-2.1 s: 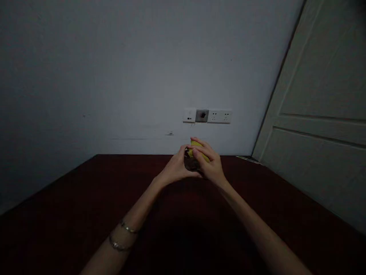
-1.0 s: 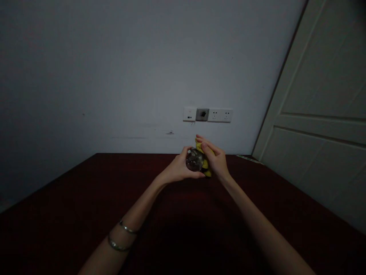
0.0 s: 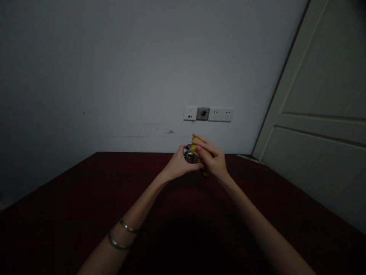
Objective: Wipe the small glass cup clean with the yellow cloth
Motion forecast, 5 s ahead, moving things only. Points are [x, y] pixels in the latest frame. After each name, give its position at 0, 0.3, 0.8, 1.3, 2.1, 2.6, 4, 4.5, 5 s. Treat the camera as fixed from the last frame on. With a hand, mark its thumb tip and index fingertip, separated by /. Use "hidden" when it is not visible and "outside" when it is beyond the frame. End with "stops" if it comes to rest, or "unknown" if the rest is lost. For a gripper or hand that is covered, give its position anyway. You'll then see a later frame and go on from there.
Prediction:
yellow cloth: [199, 149] [204, 155] [203, 156] [207, 155] [194, 150] [199, 150] [195, 154] [198, 153] [201, 156]
left hand: [204, 166]/[194, 149] [205, 165]/[197, 152] [200, 160]/[200, 155] unknown
right hand: [198, 148]/[192, 143] [207, 147]/[197, 137] [193, 174]/[194, 137] [194, 158]/[199, 136] [194, 153]/[188, 144] [196, 150]/[191, 145] [189, 158]/[184, 155] [195, 154]/[190, 150] [200, 159]/[194, 138]

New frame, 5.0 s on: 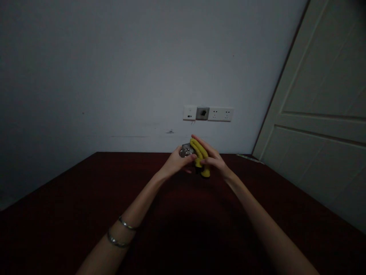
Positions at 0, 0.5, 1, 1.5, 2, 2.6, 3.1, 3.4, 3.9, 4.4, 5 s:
yellow cloth: [201, 155] [203, 154] [201, 155] [200, 157] [193, 154] [196, 151] [201, 155] [198, 154] [203, 155] [196, 152] [197, 150]
left hand: [198, 155]/[192, 150] [195, 158]/[192, 147] [200, 173]/[192, 143] [201, 175]/[193, 142] [198, 167]/[194, 146] [199, 166]/[191, 149] [197, 160]/[193, 152] [198, 157]/[197, 158] [199, 175]/[196, 152] [200, 170]/[195, 147] [201, 169]/[197, 151]
right hand: [200, 158]/[193, 137] [191, 158]/[195, 138] [192, 149]/[191, 139] [198, 146]/[191, 142] [190, 159]/[181, 153] [193, 154]/[188, 149] [197, 160]/[193, 138] [188, 170]/[190, 139] [191, 156]/[194, 137] [194, 156]/[186, 149] [195, 152]/[188, 148]

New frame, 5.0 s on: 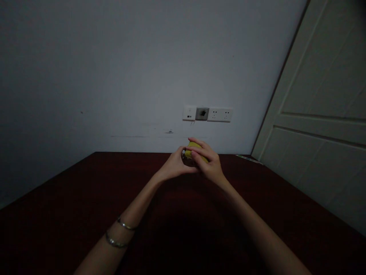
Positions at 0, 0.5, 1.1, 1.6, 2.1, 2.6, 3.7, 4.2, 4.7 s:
yellow cloth: [196, 150] [197, 151] [198, 152] [203, 155] [205, 153] [200, 154] [202, 157] [197, 149] [197, 149]
left hand: [200, 170]/[196, 152] [202, 166]/[196, 154] [201, 166]/[194, 152] [200, 162]/[197, 159] [193, 160]/[195, 153] [200, 171]/[193, 146] [203, 173]/[196, 150] stops
right hand: [194, 153]/[187, 148] [195, 152]/[189, 147] [196, 150]/[191, 146] [199, 158]/[195, 137] [192, 160]/[196, 135] [201, 144]/[192, 136] [200, 143]/[194, 140] [192, 150]/[187, 146] [193, 151]/[188, 148]

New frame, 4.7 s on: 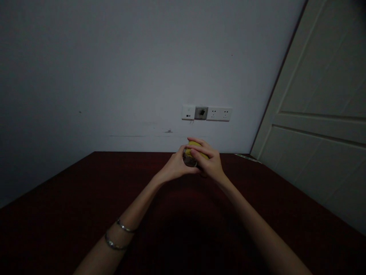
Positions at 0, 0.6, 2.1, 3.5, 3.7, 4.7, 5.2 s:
small clear glass cup: [190, 158] [190, 156] [175, 153] [186, 139] [185, 138] [185, 147] [188, 155]
yellow cloth: [196, 149] [197, 150] [183, 150] [189, 151] [190, 150] [201, 143] [192, 142]
left hand: [202, 171]/[196, 148] [187, 146]/[193, 150] [168, 144]/[182, 152] [180, 131]/[188, 139] [178, 131]/[186, 138] [179, 132]/[195, 146] [187, 136]/[193, 138]
right hand: [192, 151]/[187, 148] [197, 146]/[194, 141] [186, 160]/[181, 144] [186, 163]/[176, 151] [189, 160]/[180, 149] [201, 143]/[198, 130] [198, 151]/[189, 136]

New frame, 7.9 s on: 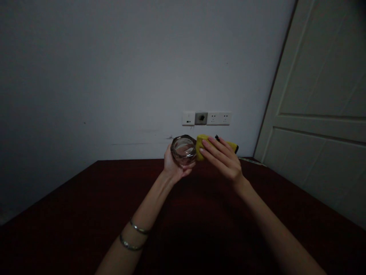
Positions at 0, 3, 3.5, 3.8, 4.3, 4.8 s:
small clear glass cup: [184, 150] [191, 150] [182, 163] [183, 164] [184, 165] [184, 162]
yellow cloth: [210, 147] [190, 163] [189, 158] [190, 164] [191, 157] [190, 159]
left hand: [176, 142]/[192, 147] [185, 145]/[193, 153] [185, 147]/[194, 158] unknown
right hand: [210, 159]/[202, 151] [182, 180]/[176, 169] [190, 172]/[185, 159] [182, 180]/[174, 168] [192, 170]/[189, 155] [191, 170]/[187, 157]

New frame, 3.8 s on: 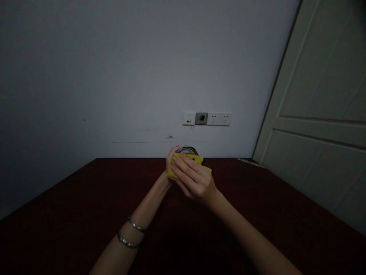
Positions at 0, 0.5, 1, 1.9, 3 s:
small clear glass cup: [179, 163] [180, 165] [180, 162] [180, 157] [194, 168]
yellow cloth: [185, 164] [186, 158] [185, 159] [188, 159] [203, 168]
right hand: [177, 179]/[170, 168] [187, 169]/[183, 156] [186, 170]/[182, 158] [188, 171]/[186, 158] [197, 152]/[191, 157]

